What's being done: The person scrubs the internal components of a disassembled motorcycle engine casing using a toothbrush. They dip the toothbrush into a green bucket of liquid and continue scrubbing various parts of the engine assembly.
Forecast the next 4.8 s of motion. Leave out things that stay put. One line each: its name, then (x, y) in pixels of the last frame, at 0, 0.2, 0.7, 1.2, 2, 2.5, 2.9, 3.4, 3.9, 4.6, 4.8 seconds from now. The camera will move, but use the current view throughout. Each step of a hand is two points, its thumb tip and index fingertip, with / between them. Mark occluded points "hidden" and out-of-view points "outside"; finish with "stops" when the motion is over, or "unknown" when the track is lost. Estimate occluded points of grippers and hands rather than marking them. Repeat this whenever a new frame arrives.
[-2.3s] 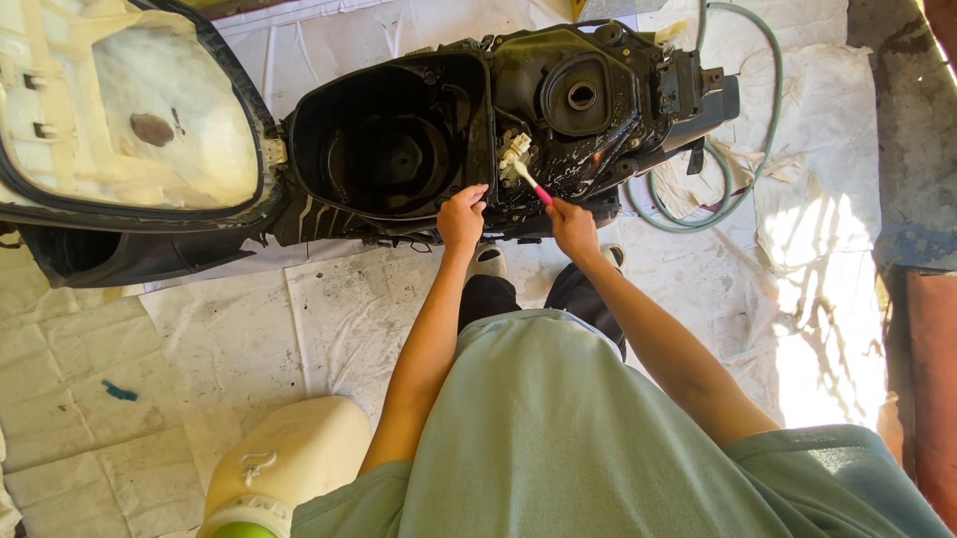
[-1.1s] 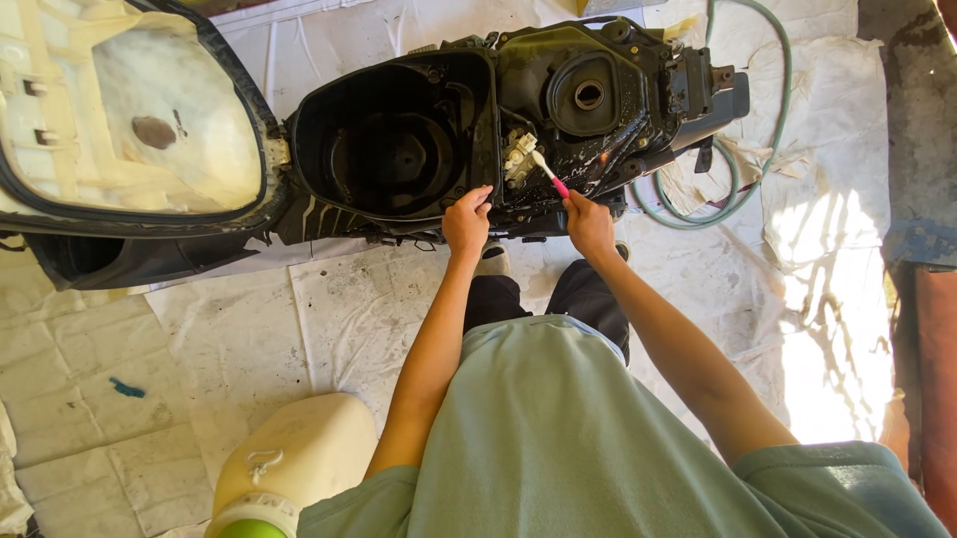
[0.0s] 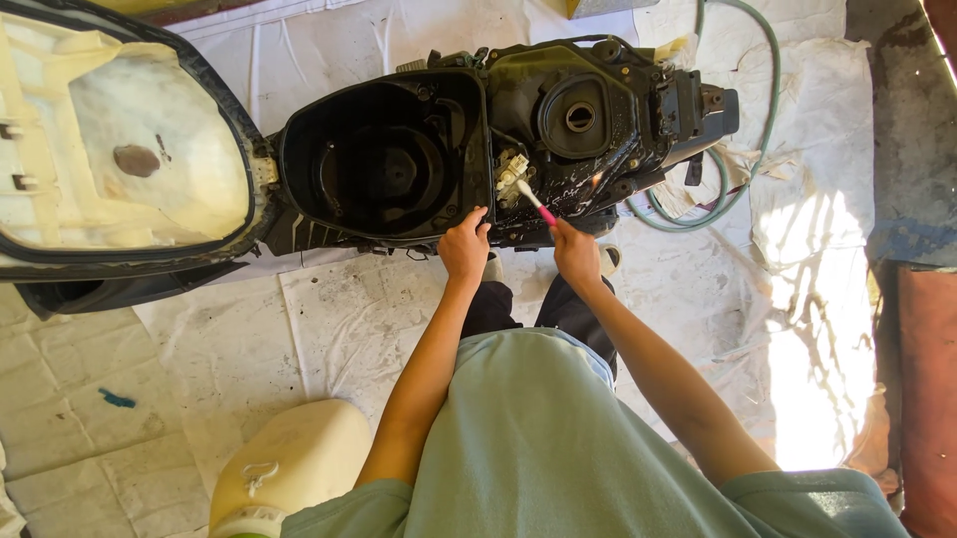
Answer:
pink and white toothbrush: (540, 208) (524, 216) (539, 203) (541, 207) (556, 203) (554, 203) (548, 219) (566, 199) (558, 205) (561, 201) (567, 201)
left hand: (485, 228)/(484, 210) (486, 227)/(485, 210) (489, 227)/(487, 211) (486, 229)/(484, 214) (498, 227)/(497, 212) stops
right hand: (552, 228)/(551, 223) (538, 237)/(537, 231) (550, 223)/(552, 220) (554, 228)/(555, 225) (571, 222)/(567, 220) (573, 223)/(570, 220) (567, 236)/(563, 234) (585, 219)/(582, 221) stops

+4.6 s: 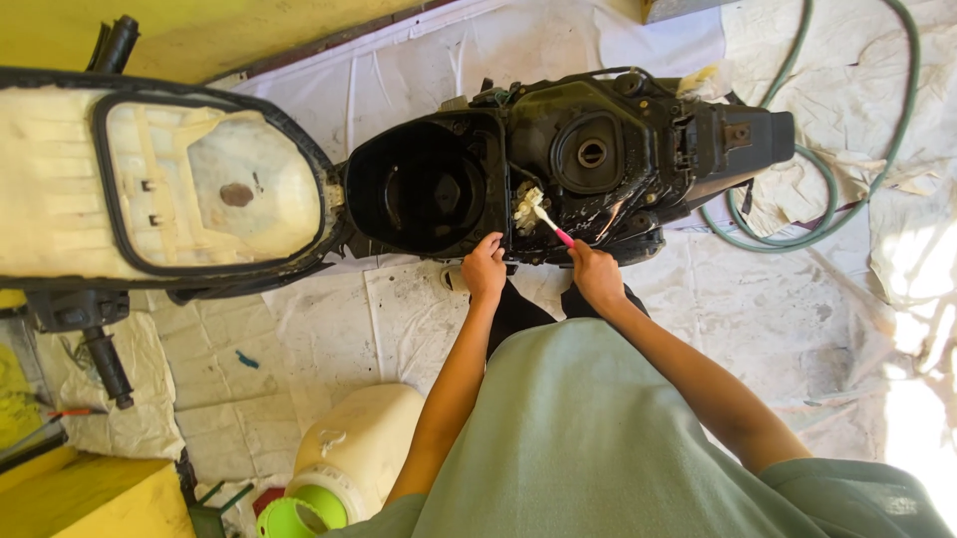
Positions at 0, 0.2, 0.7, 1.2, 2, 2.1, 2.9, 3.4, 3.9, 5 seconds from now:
pink and white toothbrush: (556, 229) (559, 230) (561, 217) (568, 225) (549, 151) (537, 135) (547, 155) (531, 157) (553, 148) (536, 138)
right hand: (571, 251)/(572, 247) (572, 252)/(572, 249) (565, 242)/(564, 244) (575, 248)/(578, 253) (565, 149)/(584, 155) (554, 136)/(563, 138) (564, 151)/(570, 151) (545, 155)/(556, 153) (575, 143)/(579, 140) (557, 135)/(556, 130)

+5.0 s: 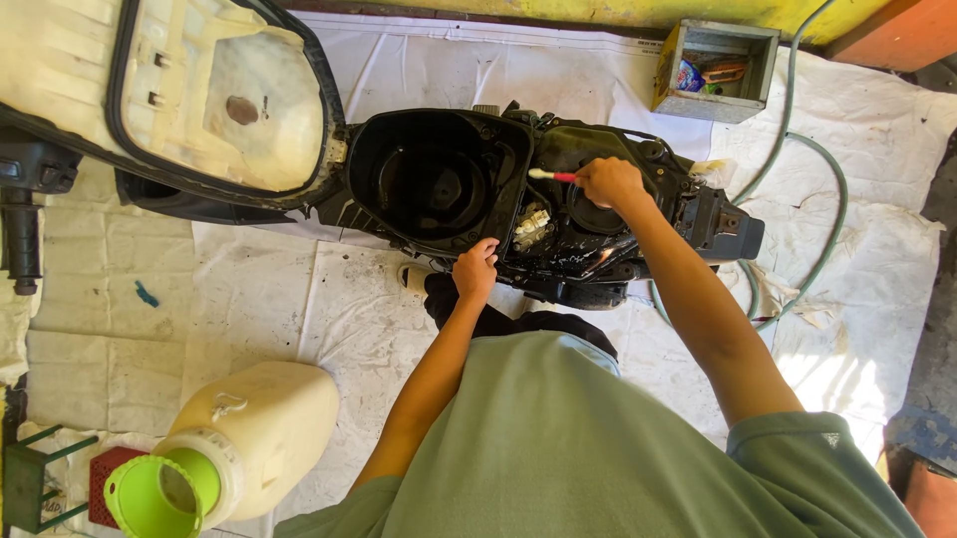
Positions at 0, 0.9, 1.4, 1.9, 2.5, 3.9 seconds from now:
pink and white toothbrush: (559, 176) (571, 183) (562, 185) (566, 188) (549, 206) (565, 270)
left hand: (492, 258)/(496, 243) (492, 259)/(497, 244) (491, 260)/(496, 246) (492, 260)/(496, 245) (491, 263)/(496, 249) (554, 221)/(549, 197)
right hand: (579, 180)/(578, 176) (589, 192)/(589, 188) (578, 192)/(577, 187) (582, 200)/(580, 199) (550, 227)/(548, 225) (572, 294)/(570, 289)

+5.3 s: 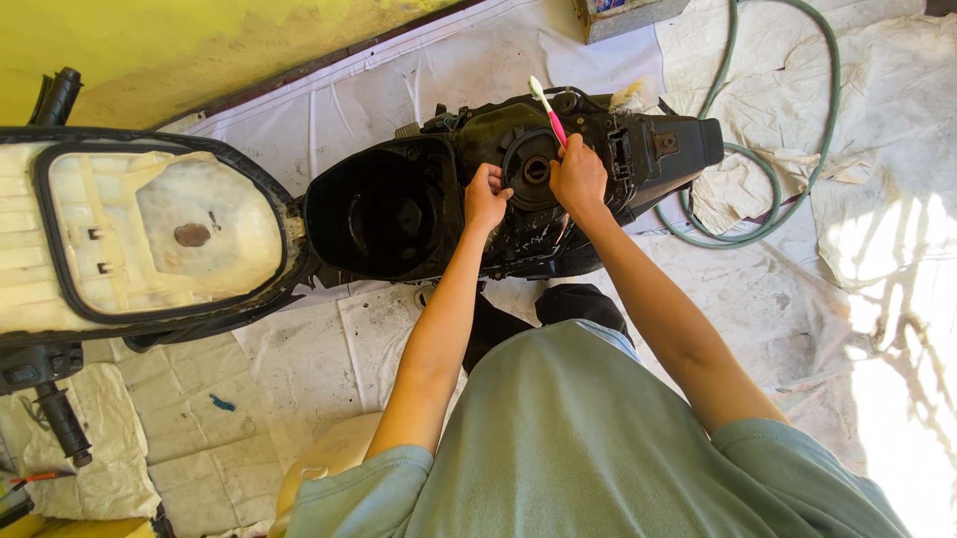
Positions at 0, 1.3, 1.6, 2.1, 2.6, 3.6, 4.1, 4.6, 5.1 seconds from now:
pink and white toothbrush: (552, 115) (571, 81) (588, 146) (570, 242) (604, 173) (601, 190) (598, 172) (614, 152) (633, 220)
black rubber fuel filler collar: (534, 169) (524, 152) (533, 197) (523, 250) (529, 209) (527, 198) (537, 180) (535, 182) (529, 185)
left hand: (511, 192)/(502, 176) (497, 175)/(483, 168) (507, 215)/(494, 205) (496, 252)/(499, 252) (504, 232)/(495, 226) (494, 221)/(492, 211) (505, 199)/(503, 194) (503, 201)/(501, 194) (499, 198)/(494, 185)
right hand: (554, 164)/(567, 156) (550, 145)/(561, 138) (562, 197)/(572, 193) (563, 250)/(561, 247) (566, 216)/(580, 217) (556, 224)/(584, 236) (545, 203)/(575, 215) (568, 177)/(592, 196) (599, 243)/(611, 261)

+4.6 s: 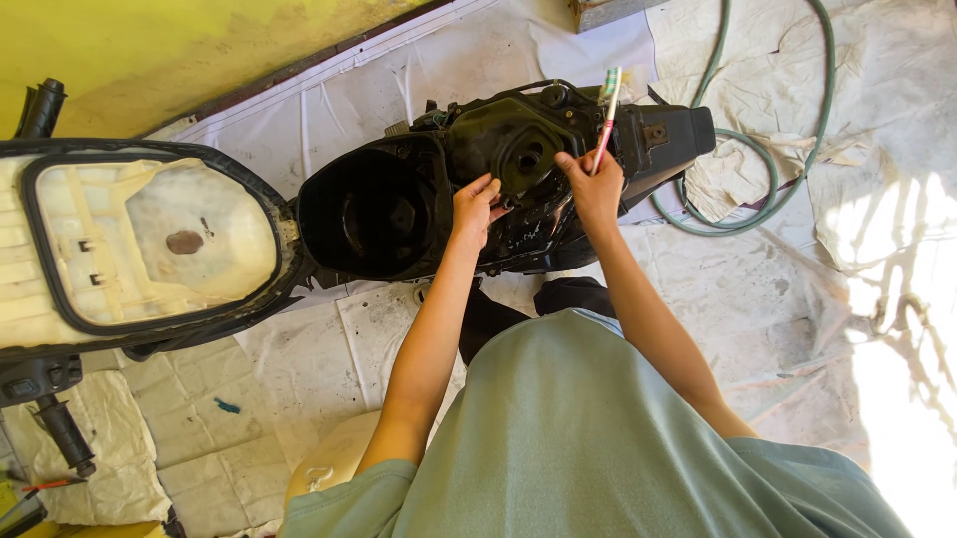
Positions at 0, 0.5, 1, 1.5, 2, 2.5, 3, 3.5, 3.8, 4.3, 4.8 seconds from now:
pink and white toothbrush: (606, 124) (628, 194) (617, 186) (563, 179) (579, 209) (561, 209) (533, 226) (524, 259) (507, 267) (457, 268) (442, 257)
black rubber fuel filler collar: (528, 160) (523, 165) (515, 171) (513, 164) (501, 159) (511, 162) (513, 145) (511, 139) (538, 155) stops
left hand: (496, 181)/(495, 175) (493, 178)/(488, 166) (528, 185)/(519, 153) (527, 178)/(518, 144) (510, 169)/(509, 150) (511, 174)/(519, 147) (512, 172)/(507, 135) (509, 154)/(506, 108) (466, 178)/(467, 157) (411, 283)/(414, 282) (396, 281)/(400, 286)
right hand: (560, 153)/(585, 171) (594, 219)/(606, 237) (587, 214)/(601, 228) (540, 211)/(556, 222) (553, 232)/(560, 249) (543, 236)/(556, 253) (522, 250)/(527, 268) (504, 274)/(499, 292) (501, 286)/(493, 299) (459, 286)/(464, 284) (445, 277)/(453, 279)

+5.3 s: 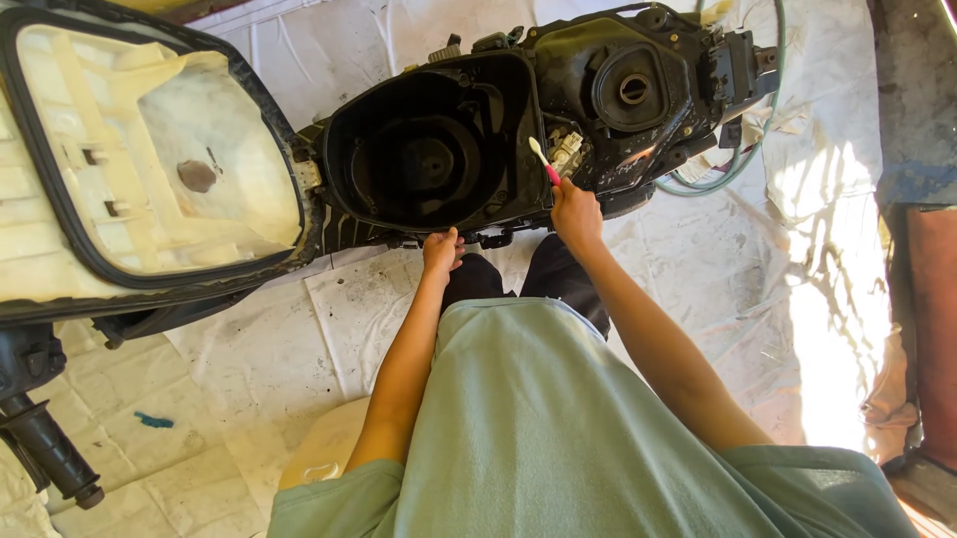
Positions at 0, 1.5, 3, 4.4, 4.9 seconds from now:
pink and white toothbrush: (549, 167) (556, 217) (427, 482) (389, 537) (383, 520)
left hand: (453, 226)/(452, 235) (482, 245)/(478, 240) outside outside outside
right hand: (555, 189)/(560, 196) (568, 233)/(569, 227) (435, 478)/(438, 471) (389, 531)/(393, 525) (389, 509)/(389, 505)

